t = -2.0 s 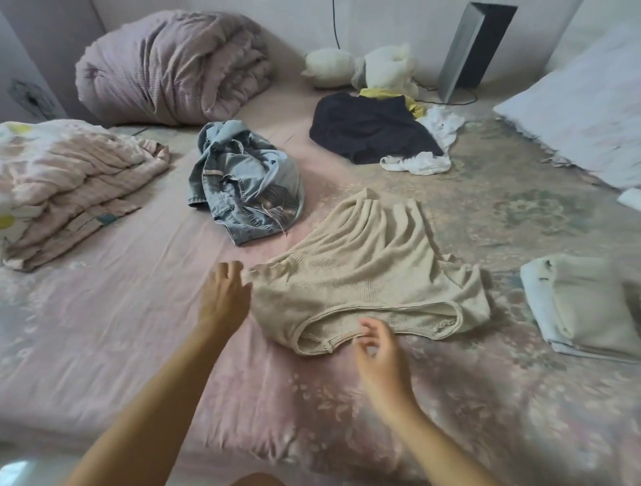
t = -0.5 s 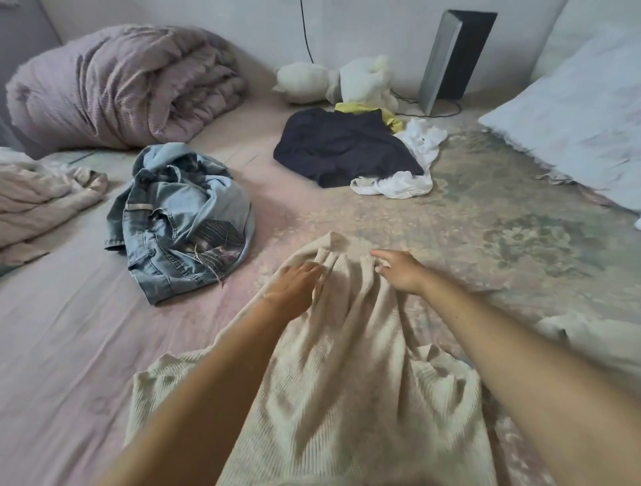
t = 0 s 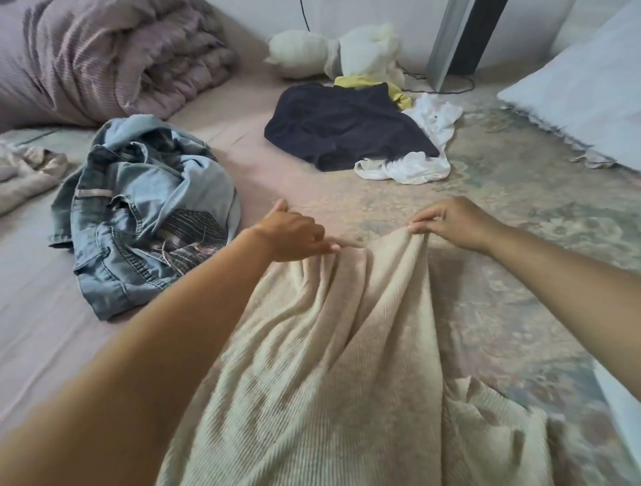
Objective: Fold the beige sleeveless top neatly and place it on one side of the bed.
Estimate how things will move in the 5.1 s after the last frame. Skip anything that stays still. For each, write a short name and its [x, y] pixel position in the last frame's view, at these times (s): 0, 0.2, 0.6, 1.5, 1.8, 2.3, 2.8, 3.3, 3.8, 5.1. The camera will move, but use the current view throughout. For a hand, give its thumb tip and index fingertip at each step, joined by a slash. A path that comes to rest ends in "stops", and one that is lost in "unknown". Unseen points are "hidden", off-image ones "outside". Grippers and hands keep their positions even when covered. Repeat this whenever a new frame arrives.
beige ribbed top: [340, 381] [329, 377] [324, 368] [323, 376] [321, 354] [327, 369] [302, 447] outside outside outside
left hand: [337, 247]/[316, 244] [274, 259]/[260, 248] [244, 184]/[246, 191] [205, 179]/[201, 193] [180, 180]/[185, 189] [260, 243]/[258, 211] outside outside [88, 453]/[82, 474] [287, 484]/[270, 454]
right hand: [406, 229]/[404, 223] [404, 217]/[403, 216] [436, 250]/[439, 245] [428, 293]/[444, 267] [440, 224]/[465, 228] [395, 234]/[400, 214] outside/[445, 484] outside outside outside

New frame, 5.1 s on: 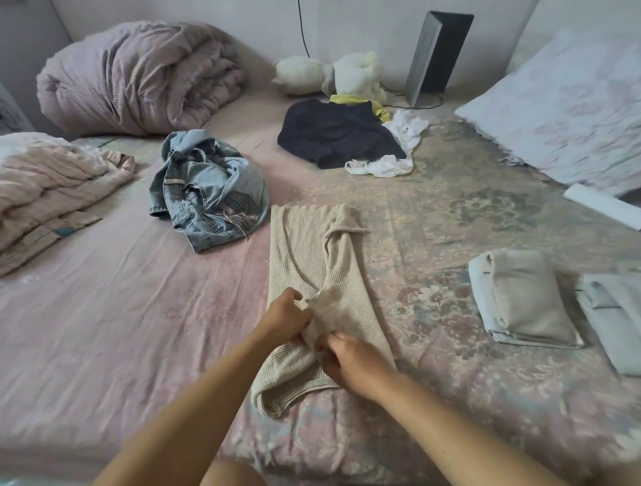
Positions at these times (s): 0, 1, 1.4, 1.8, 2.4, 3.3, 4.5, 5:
beige ribbed top: [320, 296] [325, 300] [323, 305] [326, 307] [320, 299] [318, 262] [324, 325] [327, 362]
left hand: [311, 307]/[302, 300] [281, 218]/[276, 212] [280, 219]/[275, 217] [303, 207]/[296, 217] [298, 357]/[303, 304] [284, 251]/[282, 256] [278, 385]/[308, 368] [294, 419]/[304, 380]
right hand: [322, 343]/[318, 336] [327, 195]/[323, 190] [314, 219]/[311, 213] [328, 204]/[328, 201] [346, 349]/[336, 316] [339, 243]/[355, 233] [402, 407]/[359, 359] [388, 404]/[361, 361]

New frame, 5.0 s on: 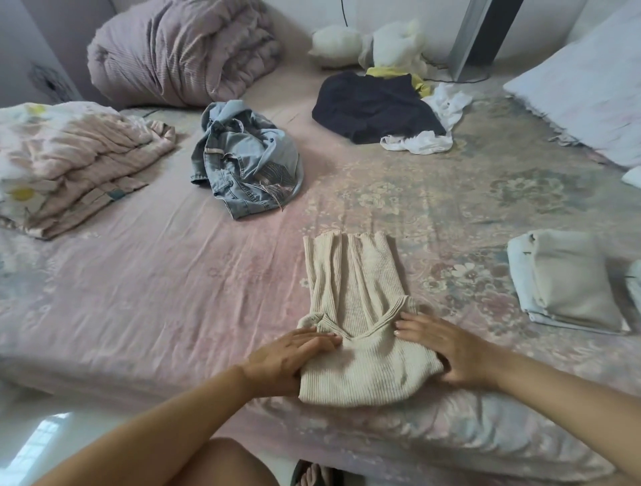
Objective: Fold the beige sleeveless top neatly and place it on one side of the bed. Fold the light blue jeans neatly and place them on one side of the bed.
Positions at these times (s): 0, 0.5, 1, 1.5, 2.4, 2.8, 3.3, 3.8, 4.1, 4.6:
beige ribbed top: [359, 326] [354, 258] [354, 258] [349, 263] [394, 255] [575, 257] [587, 282] [582, 282] [573, 271] [573, 271]
left hand: [326, 374]/[336, 340] [304, 238]/[304, 262] [303, 253]/[294, 251] [347, 260]/[340, 236] [380, 217]/[364, 221] [574, 177]/[563, 179] [609, 219]/[609, 208] [574, 258]/[573, 242] [566, 257]/[565, 237] [485, 236]/[482, 217]
right hand: [416, 370]/[391, 328] [382, 245]/[386, 256] [396, 241]/[395, 248] [358, 254]/[361, 231] [430, 251]/[438, 247] [609, 276]/[612, 278] [604, 311]/outside [573, 281]/[574, 266] [590, 266]/[582, 258] [591, 271]/[598, 260]

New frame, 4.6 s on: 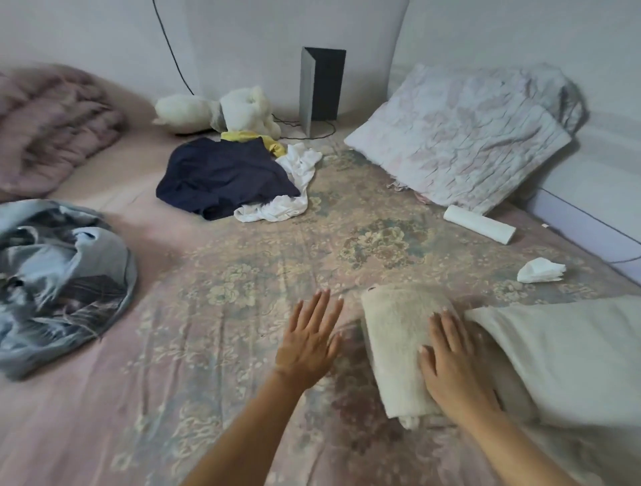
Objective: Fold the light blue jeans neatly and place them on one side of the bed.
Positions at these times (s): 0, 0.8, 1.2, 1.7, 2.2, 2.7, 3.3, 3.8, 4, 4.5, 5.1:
light blue jeans: [60, 281] [60, 281] [86, 279] [179, 363] [166, 351] [177, 338] [173, 340] [147, 297] [106, 285] [78, 250] [4, 143]
left hand: [325, 327]/[322, 300] [59, 399]/[48, 381] [48, 411]/[68, 374] outside outside/[32, 471] outside/[10, 379] outside/[32, 248] outside outside unknown
right hand: [422, 343]/[428, 322] [77, 350]/[65, 327] [116, 337]/[117, 336] [278, 458]/[256, 438] [217, 479]/[189, 459] [216, 317]/[214, 327] [169, 266]/[139, 249] [227, 325]/[228, 295] [227, 325]/[236, 330] [235, 196]/[240, 186] unknown

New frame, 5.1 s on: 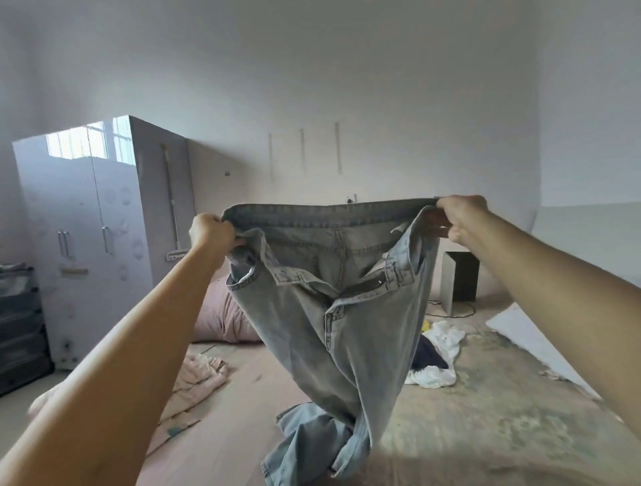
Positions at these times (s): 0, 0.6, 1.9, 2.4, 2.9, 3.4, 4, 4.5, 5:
light blue jeans: [335, 326] [374, 304] [388, 156] [406, 186] [457, 208] [457, 214] [420, 238] [423, 241] [435, 226]
left hand: [224, 232]/[229, 229] [256, 227]/[244, 225] [252, 23]/[237, 25] [287, 84]/[283, 60] [396, 197]/[394, 188] [369, 128]/[355, 149] [380, 137]/[373, 135] [377, 147]/[373, 142] [374, 100]/[343, 116]
right hand: [432, 214]/[432, 205] [484, 184]/[480, 187] [433, 18]/outside [436, 8]/outside [441, 33]/[452, 18] [476, 67]/[482, 54] [446, 157]/[455, 160] [412, 145]/[427, 143] [397, 82]/[415, 82]

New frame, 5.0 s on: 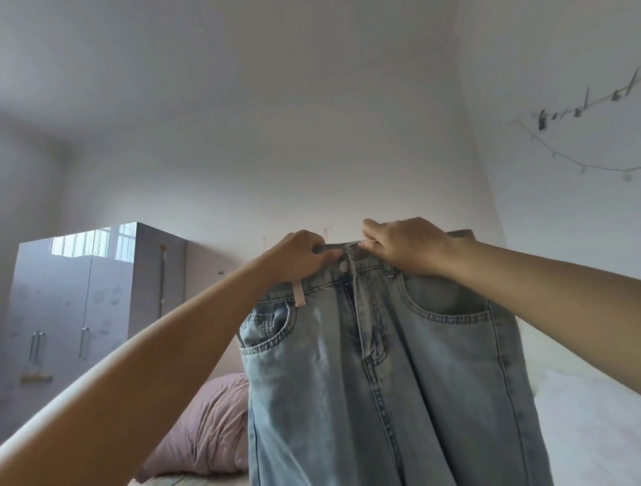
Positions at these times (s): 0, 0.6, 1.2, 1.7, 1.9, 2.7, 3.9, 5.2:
light blue jeans: [391, 376] [374, 412] outside outside outside outside outside outside
left hand: [342, 250]/[317, 263] [337, 343]/[335, 318] outside outside/[356, 474] outside outside outside outside
right hand: [358, 240]/[372, 240] [370, 317]/[358, 314] outside outside/[390, 481] outside outside outside outside

